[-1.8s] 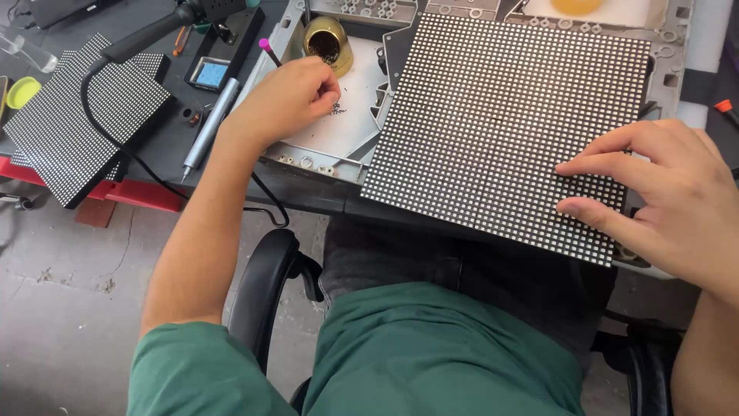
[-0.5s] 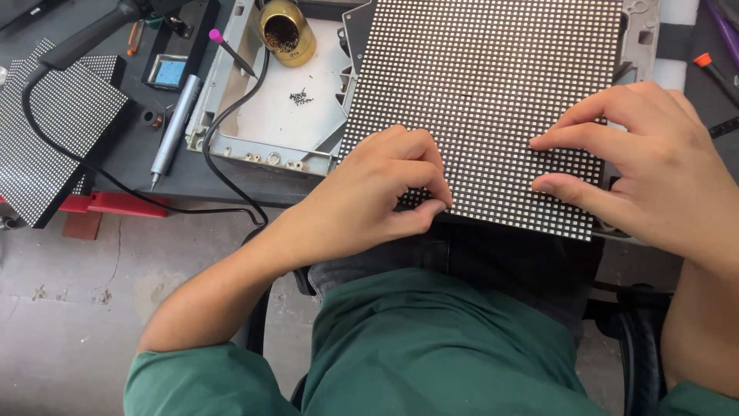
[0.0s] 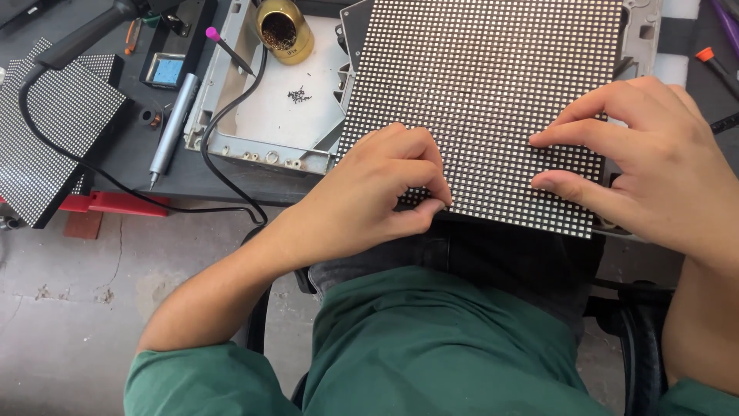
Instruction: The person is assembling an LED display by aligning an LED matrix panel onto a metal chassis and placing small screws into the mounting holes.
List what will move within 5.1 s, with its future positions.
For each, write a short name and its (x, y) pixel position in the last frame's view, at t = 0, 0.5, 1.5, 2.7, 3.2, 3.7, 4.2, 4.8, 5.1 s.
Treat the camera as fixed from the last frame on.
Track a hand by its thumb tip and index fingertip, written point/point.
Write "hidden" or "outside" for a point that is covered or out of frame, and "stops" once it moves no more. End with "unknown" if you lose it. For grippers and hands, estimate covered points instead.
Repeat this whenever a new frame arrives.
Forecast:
left hand: (440, 204)/(440, 210) (432, 198)/(443, 202) (303, 65)/(289, 79) (454, 196)/(447, 203) (457, 193)/(448, 203) (453, 198)/(447, 205) (456, 200)/(443, 213) (444, 204)/(452, 196) (275, 75)/(283, 66)

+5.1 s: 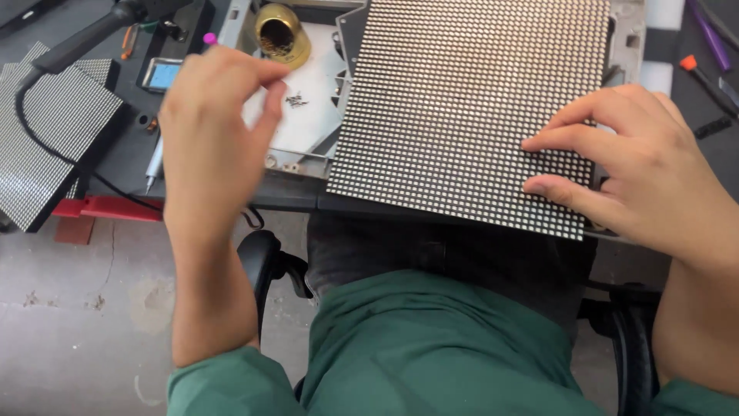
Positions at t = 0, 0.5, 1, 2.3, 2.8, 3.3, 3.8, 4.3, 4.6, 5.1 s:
left hand: (273, 85)/(281, 76) (292, 83)/(296, 86) (293, 85)/(293, 93) (446, 202)/(456, 198) (469, 224)/(494, 220) (497, 211)/(506, 231) (507, 219)/(511, 237) (430, 163)/(451, 157) (296, 77)/(292, 67) (271, 81)/(274, 76)
right hand: (532, 186)/(534, 147) (527, 178)/(531, 148) (528, 179)/(528, 148) (530, 239)/(532, 166) (527, 252)/(534, 176) (529, 248)/(542, 175) (530, 247)/(540, 173) (526, 247)/(533, 174) (517, 237)/(517, 196) (503, 240)/(492, 212)

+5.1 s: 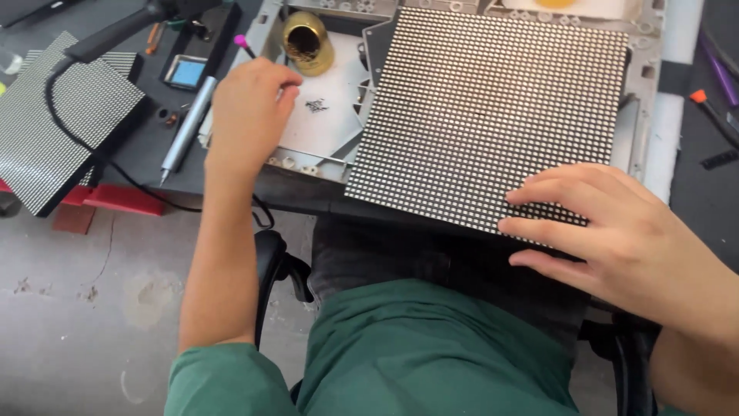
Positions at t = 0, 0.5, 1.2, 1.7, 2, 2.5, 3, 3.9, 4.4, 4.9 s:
left hand: (293, 87)/(296, 82) (325, 93)/(309, 100) (372, 103)/(364, 114) (494, 147)/(483, 151) (491, 149)/(481, 152) (491, 145)/(480, 146) (492, 147)/(480, 149) (467, 155)/(480, 153) (460, 135)/(473, 118) (299, 92)/(307, 96)
right hand: (516, 257)/(507, 229) (513, 261)/(507, 227) (547, 287)/(542, 200) (555, 282)/(553, 199) (554, 276)/(556, 196) (553, 275)/(555, 194) (554, 273)/(555, 193) (549, 272)/(556, 195) (550, 272)/(553, 196) (544, 268)/(544, 193)

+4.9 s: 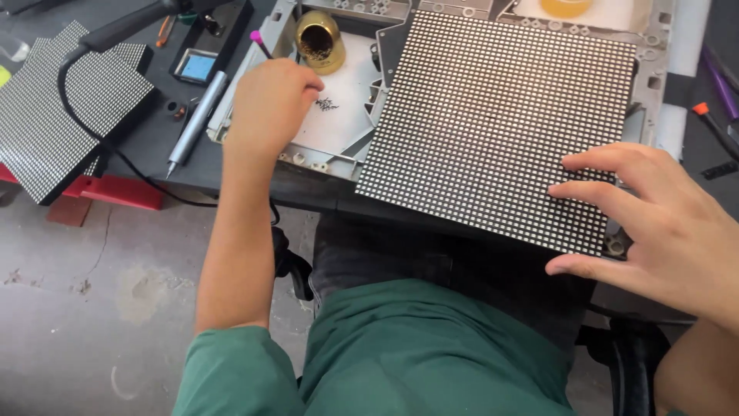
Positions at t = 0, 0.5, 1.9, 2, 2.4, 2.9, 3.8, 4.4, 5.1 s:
left hand: (311, 87)/(318, 92) (320, 91)/(324, 100) (507, 101)/(490, 113) (506, 104)/(487, 115) (495, 103)/(483, 118) (491, 98)/(484, 123) (383, 52)/(389, 52) (327, 93)/(320, 97) (314, 85)/(314, 82)
right hand: (552, 268)/(554, 193) (548, 264)/(556, 192) (558, 271)/(566, 198) (559, 271)/(567, 198) (558, 267)/(569, 195) (560, 267)/(571, 195) (557, 267)/(563, 192) (546, 262)/(551, 190) (550, 258)/(553, 190)

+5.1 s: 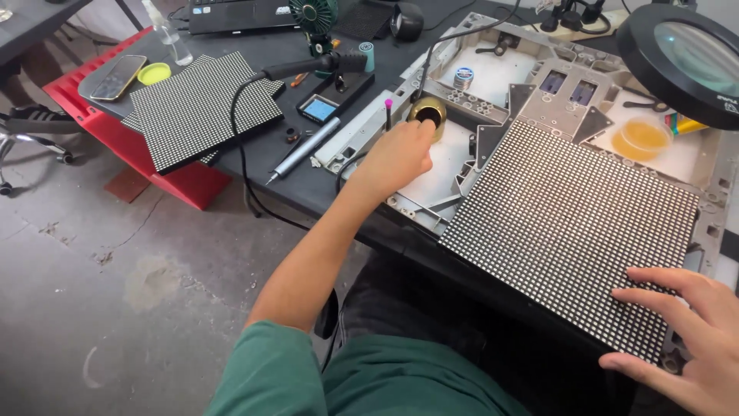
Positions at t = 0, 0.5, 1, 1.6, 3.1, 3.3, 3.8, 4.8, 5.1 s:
left hand: (416, 151)/(419, 148) (426, 141)/(435, 148) (415, 147)/(429, 154) (465, 150)/(478, 148) (609, 224)/(635, 228) (612, 226)/(636, 232) (613, 234)/(640, 242) (602, 227)/(621, 237) (530, 152)/(536, 153)
right hand: (606, 357)/(620, 295) (608, 362)/(621, 297) (608, 359)/(623, 294) (612, 361)/(625, 298) (625, 365)/(647, 302) (624, 365)/(646, 302) (626, 365)/(651, 303) (624, 363)/(646, 301) (621, 362)/(640, 298)

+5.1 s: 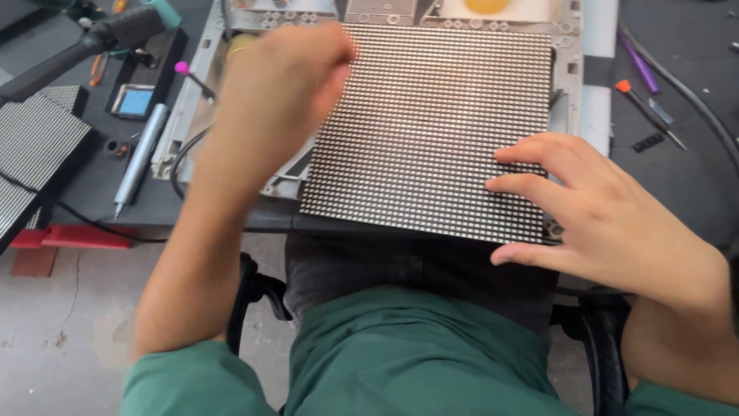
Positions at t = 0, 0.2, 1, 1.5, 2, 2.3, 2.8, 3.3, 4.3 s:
small black screw: hidden hidden hidden hidden (415, 175) (464, 146) (474, 155) hidden hidden
left hand: (336, 69)/(341, 67) (244, 89)/(246, 94) (244, 105)/(251, 113) (273, 92)/(270, 96) (408, 173)/(401, 174) (455, 143)/(446, 150) (467, 144)/(458, 155) (459, 148)/(450, 165) (268, 105)/(254, 117)
right hand: (497, 259)/(496, 188) (497, 260)/(494, 189) (497, 251)/(488, 181) (495, 266)/(485, 195) (486, 263)/(486, 203) (500, 273)/(491, 197) (503, 265)/(499, 193) (504, 265)/(501, 193) (491, 255)/(483, 190)

